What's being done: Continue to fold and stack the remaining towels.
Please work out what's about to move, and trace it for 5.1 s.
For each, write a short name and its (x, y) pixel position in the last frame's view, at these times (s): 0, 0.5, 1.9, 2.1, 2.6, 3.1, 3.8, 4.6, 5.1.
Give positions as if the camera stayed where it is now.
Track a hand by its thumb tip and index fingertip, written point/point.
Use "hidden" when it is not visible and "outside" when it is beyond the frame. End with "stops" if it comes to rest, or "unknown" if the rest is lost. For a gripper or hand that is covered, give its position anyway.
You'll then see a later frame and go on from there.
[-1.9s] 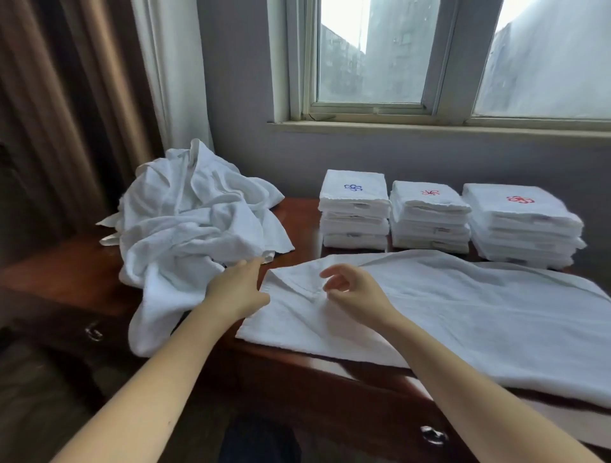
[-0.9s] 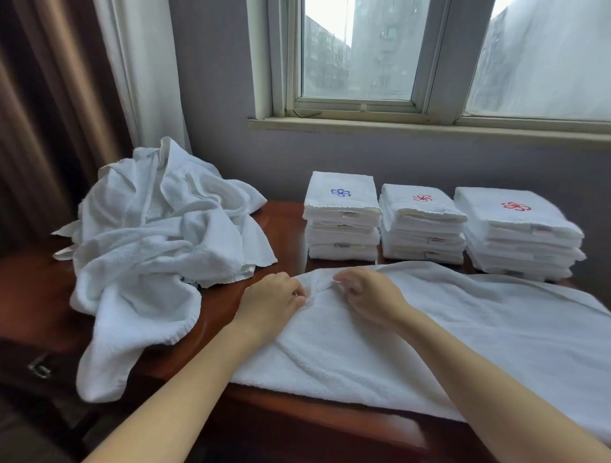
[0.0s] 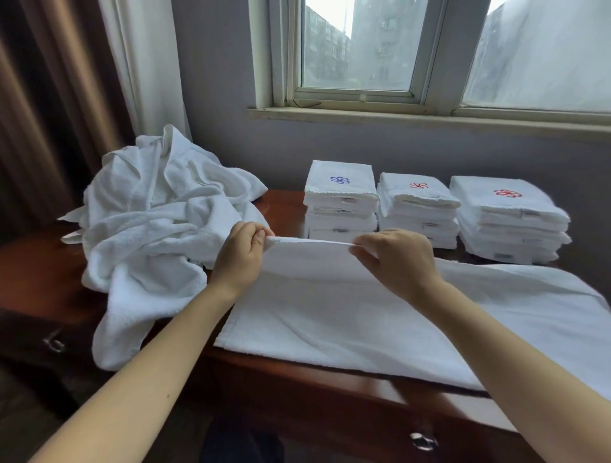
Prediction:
white towel with red flower: (449, 320) (475, 365) (418, 328) (427, 331) (483, 326) (546, 319) (473, 344) (566, 308) outside
left hand: (258, 231)/(270, 237) (272, 281)/(275, 280) (382, 301)/(391, 279) (436, 291)/(451, 267) (472, 266)/(463, 271) (503, 248)/(495, 254) (545, 321)/(530, 328) (601, 315)/(584, 289) (580, 269)/(572, 273)
right hand: (356, 247)/(363, 251) (336, 335)/(338, 327) (433, 290)/(422, 272) (490, 290)/(477, 273) (513, 292)/(508, 276) (600, 250)/(578, 240) outside outside outside

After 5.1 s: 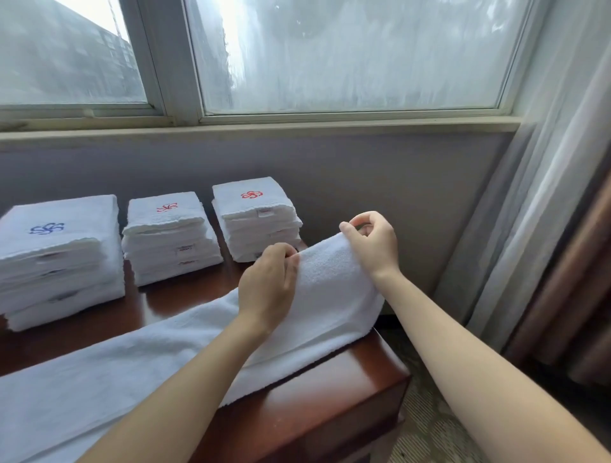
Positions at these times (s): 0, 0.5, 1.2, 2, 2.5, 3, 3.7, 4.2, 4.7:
white towel with red flower: (153, 368) (80, 415) (80, 415) (80, 415) (85, 427) (47, 443) (73, 427) (159, 398) (243, 333)
left hand: (291, 254)/(292, 258) (252, 304)/(248, 281) (50, 403)/(48, 361) outside outside outside outside (43, 343)/(68, 318) (110, 369)/(109, 333)
right hand: (345, 222)/(352, 226) (284, 294)/(279, 290) (83, 369)/(82, 339) outside outside/(3, 378) outside/(5, 374) outside (153, 336)/(133, 328) (147, 335)/(150, 293)

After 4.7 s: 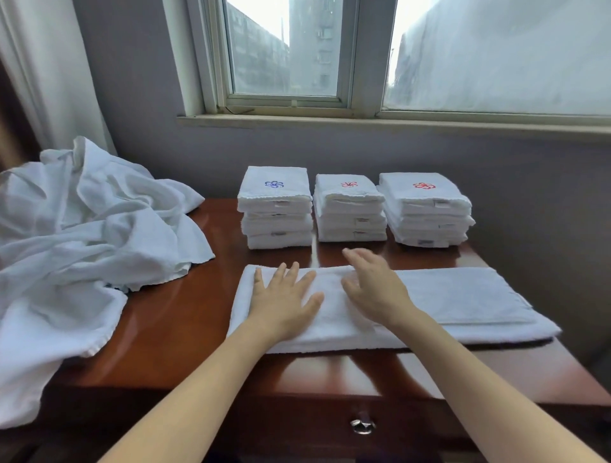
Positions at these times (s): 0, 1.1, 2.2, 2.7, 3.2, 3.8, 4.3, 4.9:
white towel with red flower: (420, 301) (420, 301) (297, 305) (242, 289) (212, 311) (226, 312) (247, 300) (296, 315)
left hand: (317, 292)/(312, 267) (347, 289)/(343, 272) (363, 208)/(384, 228) (218, 247)/(226, 239) (174, 280)/(173, 230) (214, 278)/(223, 260) (218, 281)/(220, 261) (241, 320)/(254, 293)
right hand: (344, 276)/(346, 246) (368, 281)/(365, 265) (366, 240)/(387, 188) (271, 237)/(262, 218) (229, 287)/(233, 267) (237, 294)/(242, 268) (271, 333)/(250, 330) (353, 294)/(336, 277)

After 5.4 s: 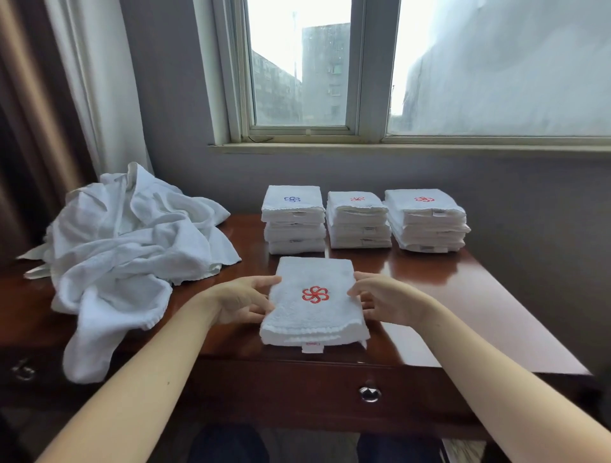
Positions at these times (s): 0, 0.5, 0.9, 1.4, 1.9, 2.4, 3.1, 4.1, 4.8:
white towel with red flower: (315, 301) (314, 274) (298, 185) (292, 176) (292, 194) stops
white towel with red flower: (119, 277) (119, 277) (119, 277) (119, 277) (119, 277) (119, 277) (150, 270) (275, 236) (334, 195)
left hand: (273, 317)/(284, 283) (268, 280)/(280, 247) (257, 194)/(266, 162) (261, 180)/(266, 158) (265, 201)/(271, 186) (257, 199)/(255, 187) (151, 271)/(154, 254) (272, 163)/(275, 161) (324, 79)/(322, 79)
right hand: (349, 298)/(336, 287) (355, 283)/(342, 243) (337, 198)/(329, 162) (321, 181)/(315, 157) (317, 198)/(307, 200) (279, 185)/(270, 175) (187, 263)/(171, 246) (310, 159)/(308, 160) (371, 83)/(367, 85)

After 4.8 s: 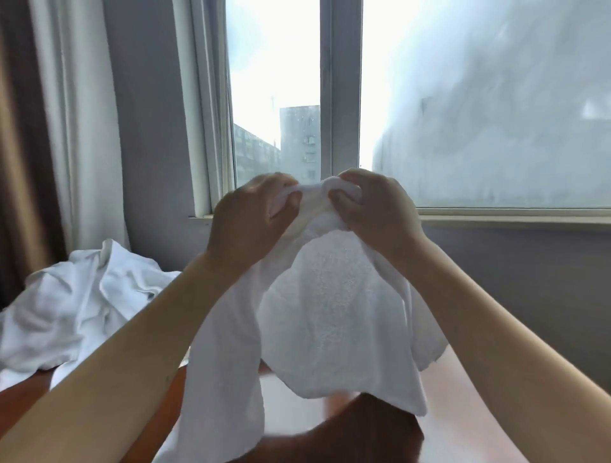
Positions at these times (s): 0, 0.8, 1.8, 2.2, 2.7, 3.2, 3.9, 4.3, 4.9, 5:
white towel with red flower: (310, 286) (290, 398) (337, 404) (337, 393) (345, 371) (327, 394) (331, 389) (331, 389) (357, 416) (351, 414)
left hand: (297, 189)/(296, 186) (305, 331)/(311, 321) (352, 344)/(351, 325) (349, 331)/(350, 330) (338, 292)/(339, 294) (360, 345)/(355, 348) (411, 366)/(404, 345) (378, 342)/(385, 342) (335, 388)/(319, 372) (317, 371)/(299, 363)
right hand: (338, 189)/(335, 189) (342, 323)/(340, 322) (372, 345)/(366, 325) (389, 333)/(380, 324) (406, 286)/(397, 286) (405, 346)/(396, 348) (424, 362)/(420, 345) (408, 361)/(401, 349) (309, 341)/(315, 361) (292, 315)/(302, 335)

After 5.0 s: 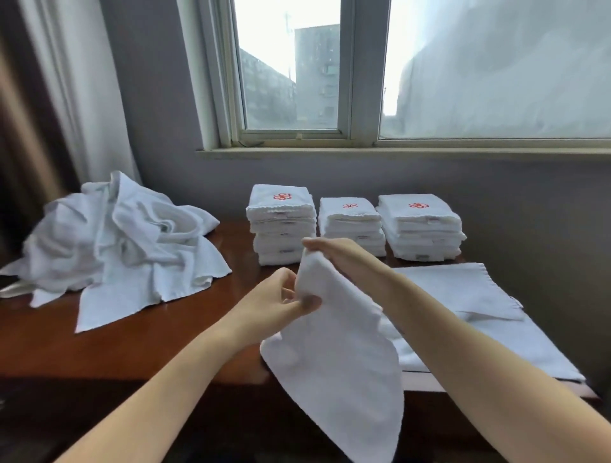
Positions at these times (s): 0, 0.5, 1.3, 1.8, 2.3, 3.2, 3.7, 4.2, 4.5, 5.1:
white towel with red flower: (358, 339) (328, 329) (282, 308) (284, 337) (271, 328) (275, 340) (273, 327) (266, 341) (275, 342) (311, 340)
left hand: (324, 297)/(307, 291) (209, 270)/(208, 273) (139, 269)/(144, 275) (144, 281)/(146, 270) (156, 242)/(158, 247) (145, 279)/(133, 276) (147, 244)/(136, 243) (147, 275)/(135, 287) (131, 273)/(126, 267) (223, 306)/(233, 300)
right hand: (300, 243)/(310, 264) (262, 258)/(250, 256) (160, 218)/(159, 207) (202, 283)/(202, 265) (171, 227)/(178, 230) (198, 277)/(194, 273) (200, 250)/(204, 253) (192, 283)/(186, 273) (196, 282)/(193, 271) (263, 313)/(260, 300)

